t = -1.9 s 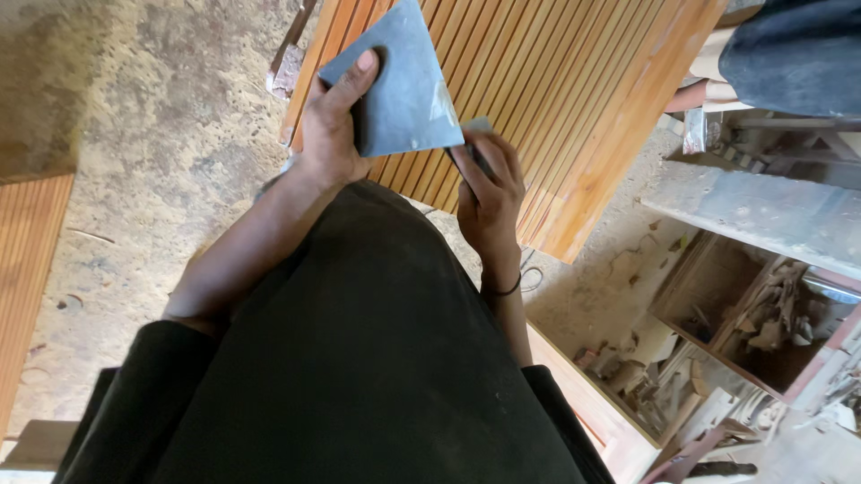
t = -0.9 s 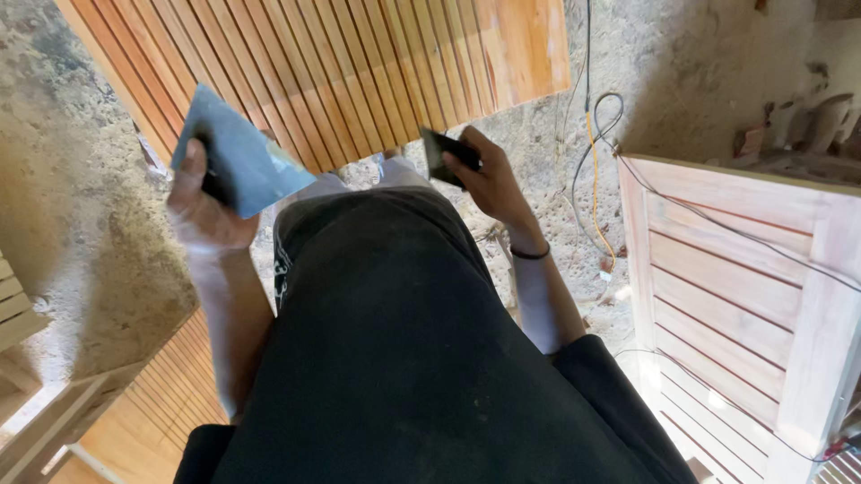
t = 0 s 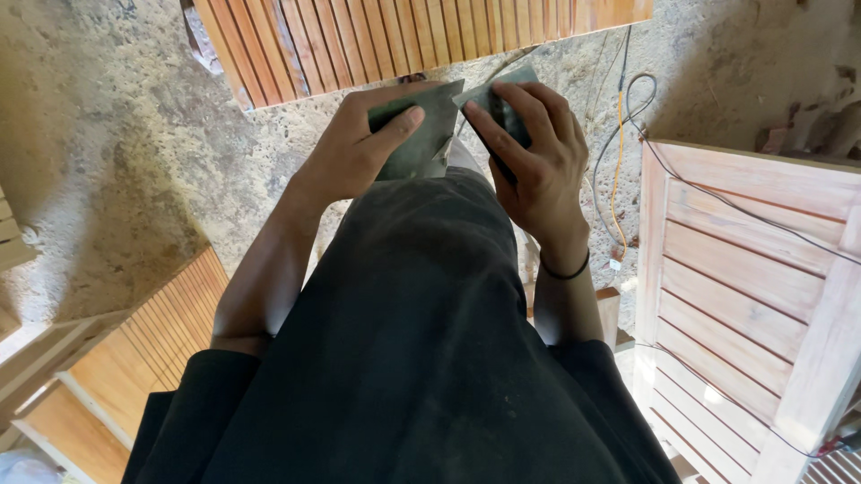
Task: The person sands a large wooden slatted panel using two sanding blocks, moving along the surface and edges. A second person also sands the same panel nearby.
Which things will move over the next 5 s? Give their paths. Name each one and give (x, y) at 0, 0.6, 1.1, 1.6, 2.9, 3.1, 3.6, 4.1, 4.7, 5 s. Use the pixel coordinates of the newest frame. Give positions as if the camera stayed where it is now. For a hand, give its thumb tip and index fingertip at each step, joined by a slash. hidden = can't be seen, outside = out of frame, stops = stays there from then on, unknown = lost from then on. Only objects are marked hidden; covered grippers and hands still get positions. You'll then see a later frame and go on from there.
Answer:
wide metal scraper blade: (417, 128) (560, 103) outside outside outside outside outside outside outside outside
narrow metal scraper blade: (500, 110) (596, 158) outside outside hidden hidden hidden hidden hidden hidden
left hand: (424, 112)/(444, 83) (583, 78)/(583, 74) outside outside outside outside outside outside outside outside
right hand: (489, 141)/(466, 103) (590, 175)/(576, 142) outside outside unknown

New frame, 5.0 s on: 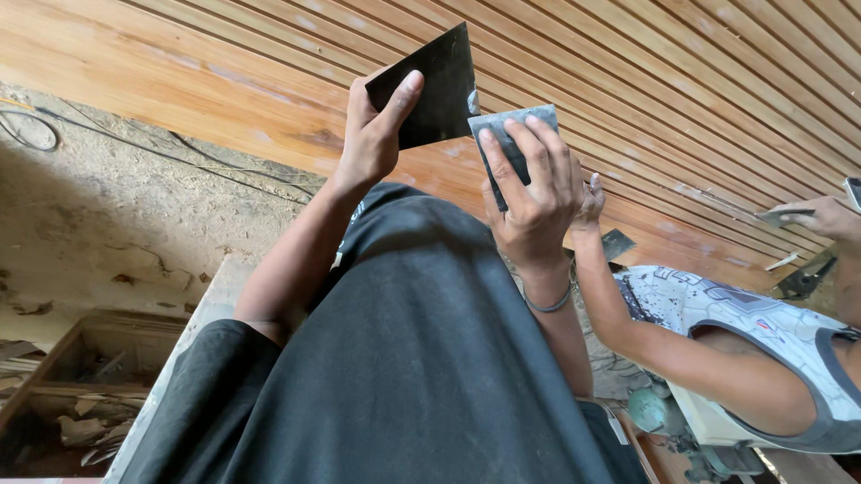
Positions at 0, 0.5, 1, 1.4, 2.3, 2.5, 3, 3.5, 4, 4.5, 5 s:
wide metal scraper blade: (426, 94) (414, 76) outside outside outside outside outside outside outside outside outside
narrow metal scraper blade: (513, 151) (486, 129) (488, 74) (487, 66) (497, 65) (500, 66) (506, 75) (476, 46) (469, 62) (497, 134) (479, 129)
left hand: (417, 77)/(410, 110) (404, 58)/(404, 85) outside outside outside outside outside outside outside outside outside
right hand: (488, 173)/(483, 132) (467, 150)/(459, 112) (481, 83)/(480, 53) (469, 73)/(472, 39) (476, 74)/(480, 40) (479, 72)/(483, 41) (490, 81)/(495, 49) (459, 63)/(478, 29) (460, 76)/(465, 38) (505, 139)/(501, 111) (484, 134)/(486, 101)

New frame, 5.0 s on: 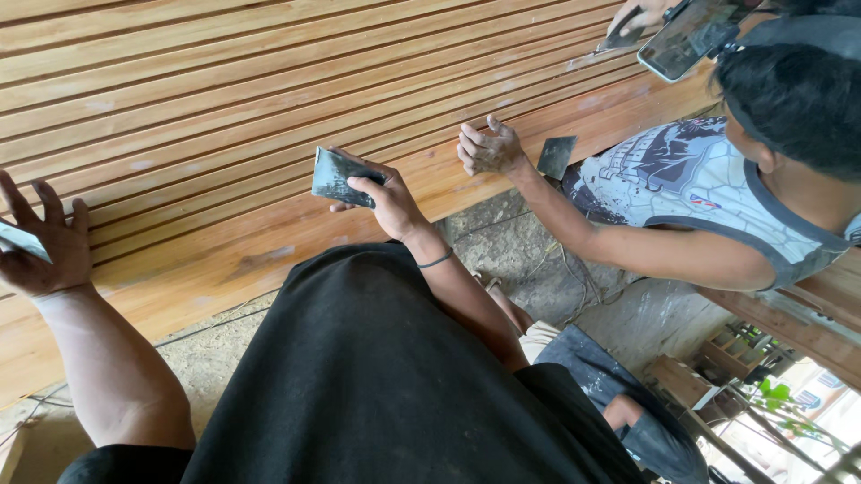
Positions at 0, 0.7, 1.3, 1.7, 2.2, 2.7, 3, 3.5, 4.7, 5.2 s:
wide metal scraper blade: (19, 241) (25, 237) (22, 243) (17, 243) (15, 241) (3, 234) (7, 227) (6, 231) outside (22, 231)
narrow metal scraper blade: (347, 179) (345, 199) (316, 206) (315, 201) (319, 198) (321, 197) (342, 162) (341, 150) (346, 188) (337, 187)
right hand: (353, 181)/(335, 153) (347, 200)/(331, 185) (320, 204)/(301, 191) (318, 200)/(300, 188) (322, 197)/(304, 187) (327, 192)/(311, 184) (348, 169)/(330, 146) (343, 158)/(324, 133) (353, 190)/(337, 154) (346, 188)/(330, 149)

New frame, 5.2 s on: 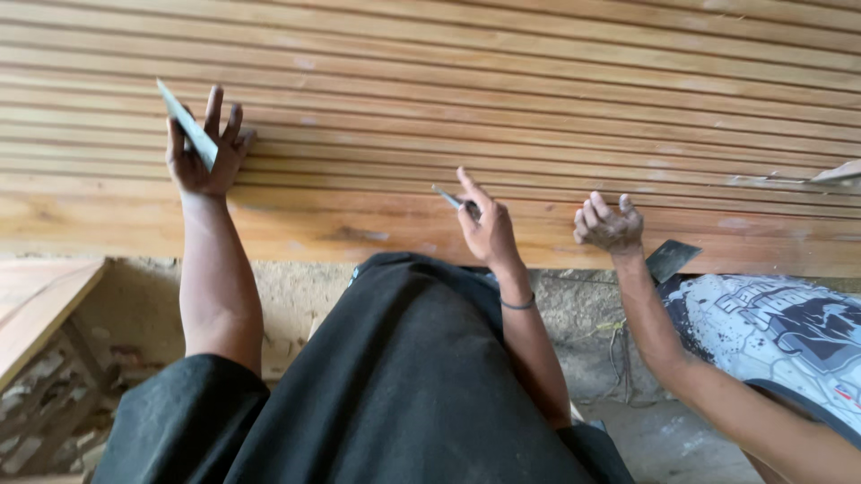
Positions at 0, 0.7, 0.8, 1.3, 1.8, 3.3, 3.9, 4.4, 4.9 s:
wide metal scraper blade: (191, 126) (180, 123) (183, 125) (174, 123) (181, 125) (186, 127) (184, 130) (399, 135) (437, 144)
narrow metal scraper blade: (455, 200) (397, 224) (406, 228) (431, 237) (473, 232) (505, 219) (460, 216) (542, 233) (530, 236)
left hand: (165, 122)/(180, 105) (159, 120)/(178, 104) (159, 122)/(179, 106) (146, 117)/(165, 94) (154, 125)/(173, 103) (164, 125)/(182, 106) (161, 130)/(181, 108) (368, 129)/(389, 110) (412, 121)/(426, 105)
right hand: (462, 204)/(466, 164) (408, 226)/(440, 177) (414, 229)/(446, 179) (437, 241)/(479, 200) (472, 241)/(473, 210) (496, 235)/(510, 205) (456, 235)/(464, 207) (543, 237)/(542, 210) (518, 247)/(510, 206)

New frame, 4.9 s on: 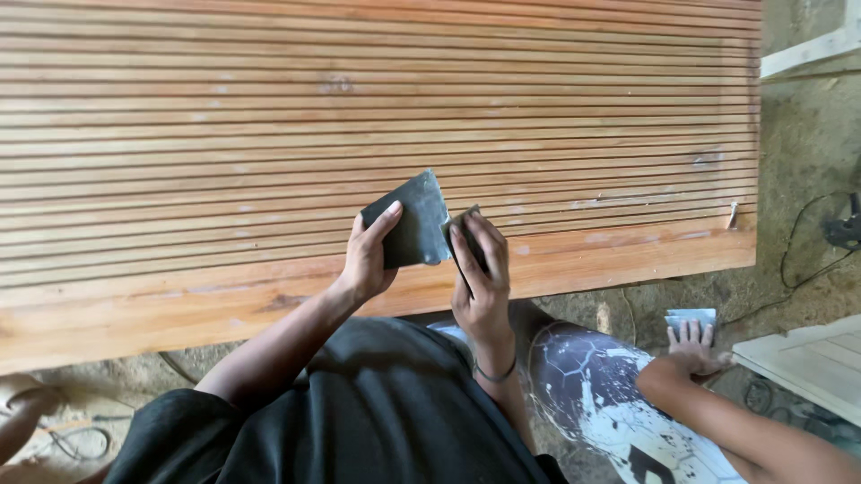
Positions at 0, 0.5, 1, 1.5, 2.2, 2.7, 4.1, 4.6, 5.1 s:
wide metal scraper blade: (409, 222) (462, 264) (591, 295) (641, 325) (666, 323) (604, 310) (554, 325) (553, 368) (520, 379)
narrow metal scraper blade: (465, 245) (554, 305) (674, 319) (753, 337) (711, 345) (640, 355) (672, 383) (657, 376) (611, 365)
left hand: (393, 209)/(400, 202) (473, 240)/(477, 240) (601, 274)/(601, 267) (645, 315)/(635, 309) (679, 318)/(675, 299) (614, 300)/(604, 289) (542, 328)/(539, 314) (540, 377)/(539, 355) (520, 373)/(521, 406)
right hand: (463, 257)/(449, 227) (540, 290)/(561, 269) (666, 308)/(684, 299) (751, 342)/(751, 329) (704, 344)/(693, 339) (637, 357)/(623, 352) (667, 394)/(671, 387) (649, 390)/(653, 378) (613, 368)/(604, 356)

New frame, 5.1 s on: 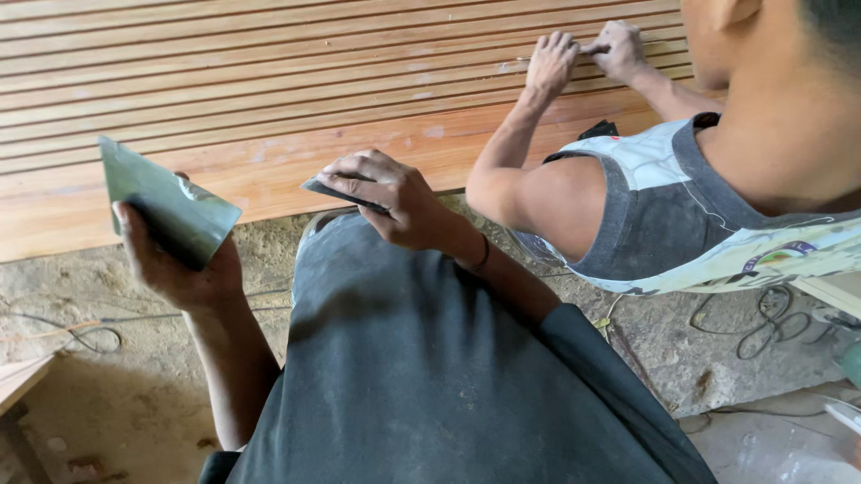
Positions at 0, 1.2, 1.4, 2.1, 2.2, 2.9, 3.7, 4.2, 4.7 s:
wide metal scraper blade: (167, 204) outside outside outside outside (102, 147) outside (80, 64) (97, 100)
narrow metal scraper blade: (347, 195) (129, 232) (110, 247) (133, 211) (149, 209) (204, 135) (122, 190) (186, 181) (155, 150)
left hand: (206, 207)/(127, 228) outside outside outside outside (95, 138)/(113, 92) outside (43, 54)/(88, 73) (48, 92)/(80, 83)
right hand: (358, 201)/(324, 178) (119, 241)/(105, 218) (100, 255)/(89, 232) (140, 219)/(102, 195) (155, 213)/(116, 190) (215, 166)/(163, 127) (136, 213)/(94, 200) (221, 184)/(180, 165) (172, 179)/(119, 150)

